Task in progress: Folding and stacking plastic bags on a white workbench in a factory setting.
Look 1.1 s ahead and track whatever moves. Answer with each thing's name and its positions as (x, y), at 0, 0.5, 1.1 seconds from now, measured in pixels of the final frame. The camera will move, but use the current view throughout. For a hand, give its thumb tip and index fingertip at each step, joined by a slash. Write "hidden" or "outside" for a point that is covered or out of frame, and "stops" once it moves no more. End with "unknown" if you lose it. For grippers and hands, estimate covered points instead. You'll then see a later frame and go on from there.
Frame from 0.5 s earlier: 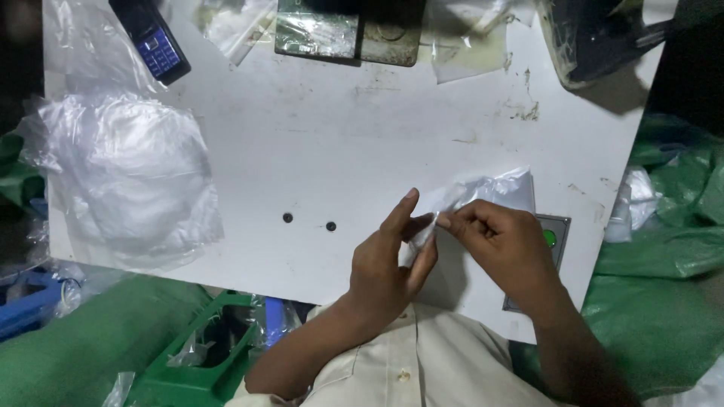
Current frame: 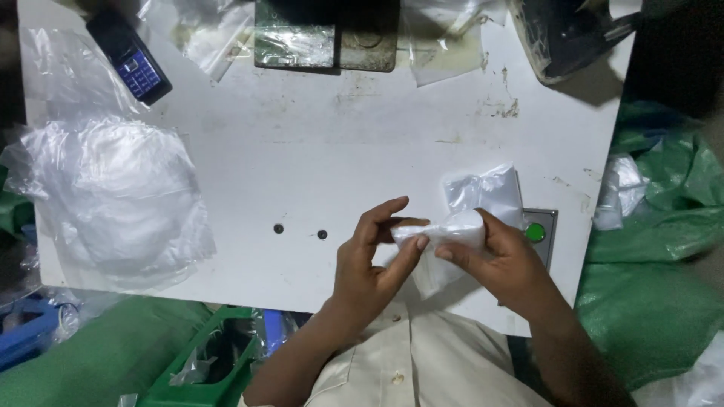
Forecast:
small folded clear plastic bag: (446, 231) (486, 202) hidden
left hand: (421, 241)/(401, 200) (423, 223)/(420, 204) (415, 223)/(414, 206)
right hand: (445, 259)/(448, 240) (480, 203)/(513, 186) (681, 197)/(696, 199)

